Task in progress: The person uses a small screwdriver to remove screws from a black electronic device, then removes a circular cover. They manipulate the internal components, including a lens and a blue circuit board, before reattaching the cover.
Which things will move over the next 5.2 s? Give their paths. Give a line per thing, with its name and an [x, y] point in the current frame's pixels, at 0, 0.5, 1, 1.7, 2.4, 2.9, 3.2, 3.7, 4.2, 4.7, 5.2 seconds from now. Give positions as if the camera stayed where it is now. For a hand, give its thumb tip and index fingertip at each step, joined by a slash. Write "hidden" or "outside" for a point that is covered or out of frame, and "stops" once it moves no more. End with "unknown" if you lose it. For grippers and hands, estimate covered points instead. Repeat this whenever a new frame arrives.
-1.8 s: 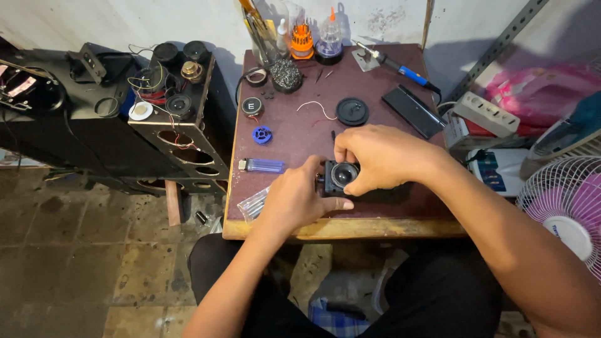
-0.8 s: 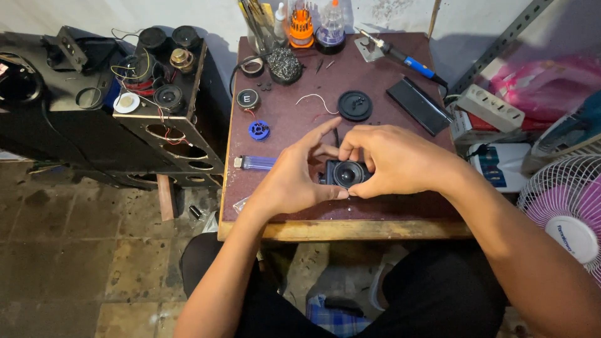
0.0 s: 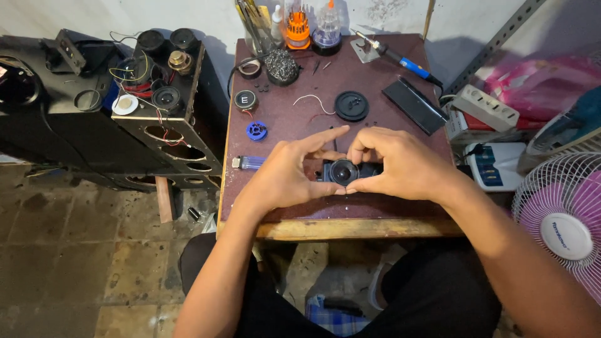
left hand: [337, 194]/[347, 126] [340, 196]/[348, 125] [341, 196]/[348, 126] [341, 193]/[343, 126] [340, 194]/[344, 125] [341, 195]/[342, 124] [343, 193]/[339, 124] [339, 211]/[337, 121] [333, 209]/[332, 125] [338, 201]/[340, 155] [336, 197]/[340, 154]
right hand: [352, 189]/[358, 160] [374, 206]/[383, 171] [377, 209]/[384, 178] [375, 196]/[383, 166] [355, 192]/[352, 163] [353, 193]/[350, 161] [352, 191]/[348, 161] [350, 191]/[349, 159] [349, 189]/[348, 157] [349, 189]/[346, 158] [354, 181]/[346, 157]

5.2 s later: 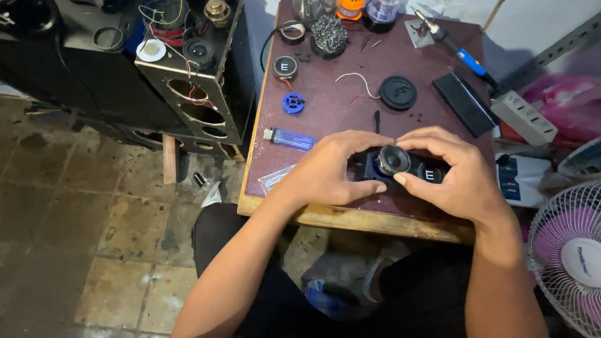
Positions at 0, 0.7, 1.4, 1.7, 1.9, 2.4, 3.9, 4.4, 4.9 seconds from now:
left hand: [382, 189]/[393, 143] [384, 190]/[392, 138] [384, 188]/[389, 136] [384, 189]/[390, 136] [384, 189]/[390, 136] [383, 175]/[393, 121] [375, 160]/[383, 117] [370, 154]/[379, 113] [369, 148]/[378, 115]

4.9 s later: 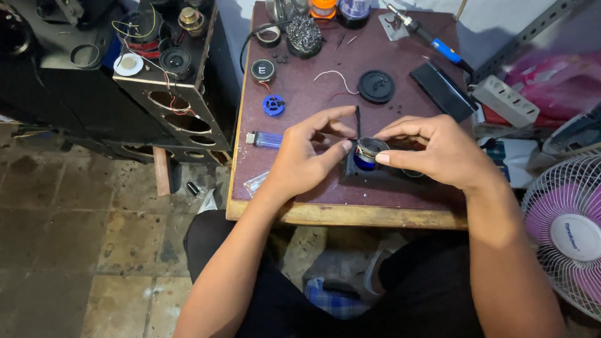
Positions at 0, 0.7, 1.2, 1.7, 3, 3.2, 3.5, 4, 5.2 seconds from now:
left hand: [347, 144]/[353, 111] [366, 159]/[367, 115] [368, 181]/[371, 108] [358, 188]/[366, 105] [363, 189]/[361, 104] [362, 188]/[361, 105] [364, 185]/[366, 114] [369, 173]/[371, 116] [365, 172]/[367, 114]
right hand: [380, 160]/[372, 140] [381, 163]/[377, 137] [378, 163]/[376, 135] [383, 174]/[385, 140] [384, 170]/[383, 141] [378, 167]/[377, 139] [374, 164]/[372, 138] [373, 166]/[372, 132] [364, 159]/[362, 127]

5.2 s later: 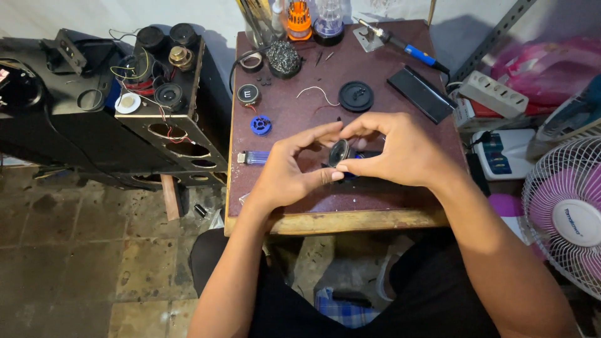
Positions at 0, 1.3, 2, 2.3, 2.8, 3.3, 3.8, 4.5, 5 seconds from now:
small round speaker driver: [339, 153] [335, 156] [336, 156] [336, 158] [336, 159] [329, 150] [324, 136] [326, 133] [325, 131]
black rectangular speaker housing: [370, 169] [373, 169] [377, 165] [376, 166] [372, 166] [361, 162] [357, 148] stops
left hand: [345, 178]/[340, 124] [337, 175]/[339, 135] [339, 176]/[339, 135] [339, 177]/[340, 138] [338, 179]/[338, 138] [329, 171]/[334, 131] [321, 158]/[327, 117] [325, 154]/[327, 116] [324, 151]/[329, 116]
right hand: [343, 167]/[339, 137] [379, 193]/[375, 149] [378, 192]/[376, 149] [374, 191]/[372, 147] [364, 183]/[362, 146] [357, 185]/[353, 140] [348, 176]/[346, 124] [355, 168]/[356, 125] [353, 169]/[357, 127]

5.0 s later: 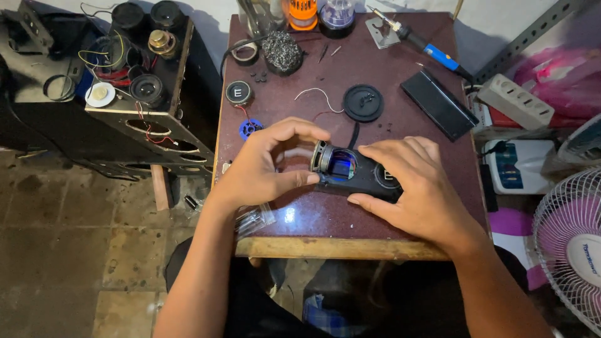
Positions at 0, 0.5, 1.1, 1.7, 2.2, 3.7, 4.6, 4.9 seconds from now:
small round speaker driver: [322, 157] [322, 157] [324, 157] [337, 162] [342, 162] stops
left hand: [319, 179]/[327, 139] [319, 179]/[327, 139] [321, 181]/[329, 140] [337, 184]/[345, 143] [342, 183]/[351, 143] [343, 188]/[354, 145] [343, 189]/[355, 139] [340, 194]/[353, 134]
right hand: [352, 198]/[360, 151] [351, 199]/[359, 152] [351, 199]/[359, 152] [351, 199]/[359, 154] [350, 199]/[358, 150] [357, 176]/[357, 156] [363, 174]/[358, 156] [370, 174]/[363, 153]

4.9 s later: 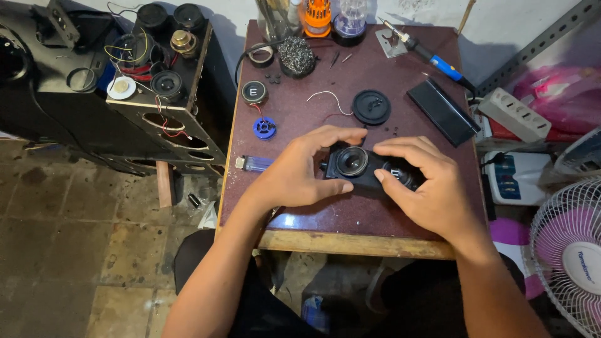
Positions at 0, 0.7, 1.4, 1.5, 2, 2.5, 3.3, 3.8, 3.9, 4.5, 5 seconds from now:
black rectangular speaker housing: [374, 174] [371, 174] [370, 173] [369, 172] [371, 172] [371, 171] [365, 184] stops
left hand: [350, 188]/[365, 132] [333, 199]/[345, 127] [332, 200]/[340, 121] [330, 200]/[339, 120] [331, 198]/[338, 118] [333, 198]/[338, 117] [317, 166]/[316, 116] [303, 147]/[303, 110] [304, 146]/[303, 109] [307, 141]/[304, 108] [306, 141]/[307, 113]
right hand: [379, 171]/[374, 150] [376, 203]/[377, 149] [375, 203]/[377, 149] [373, 204]/[376, 149] [371, 201]/[375, 150] [371, 200]/[375, 151] outside outside outside/[312, 1] unknown

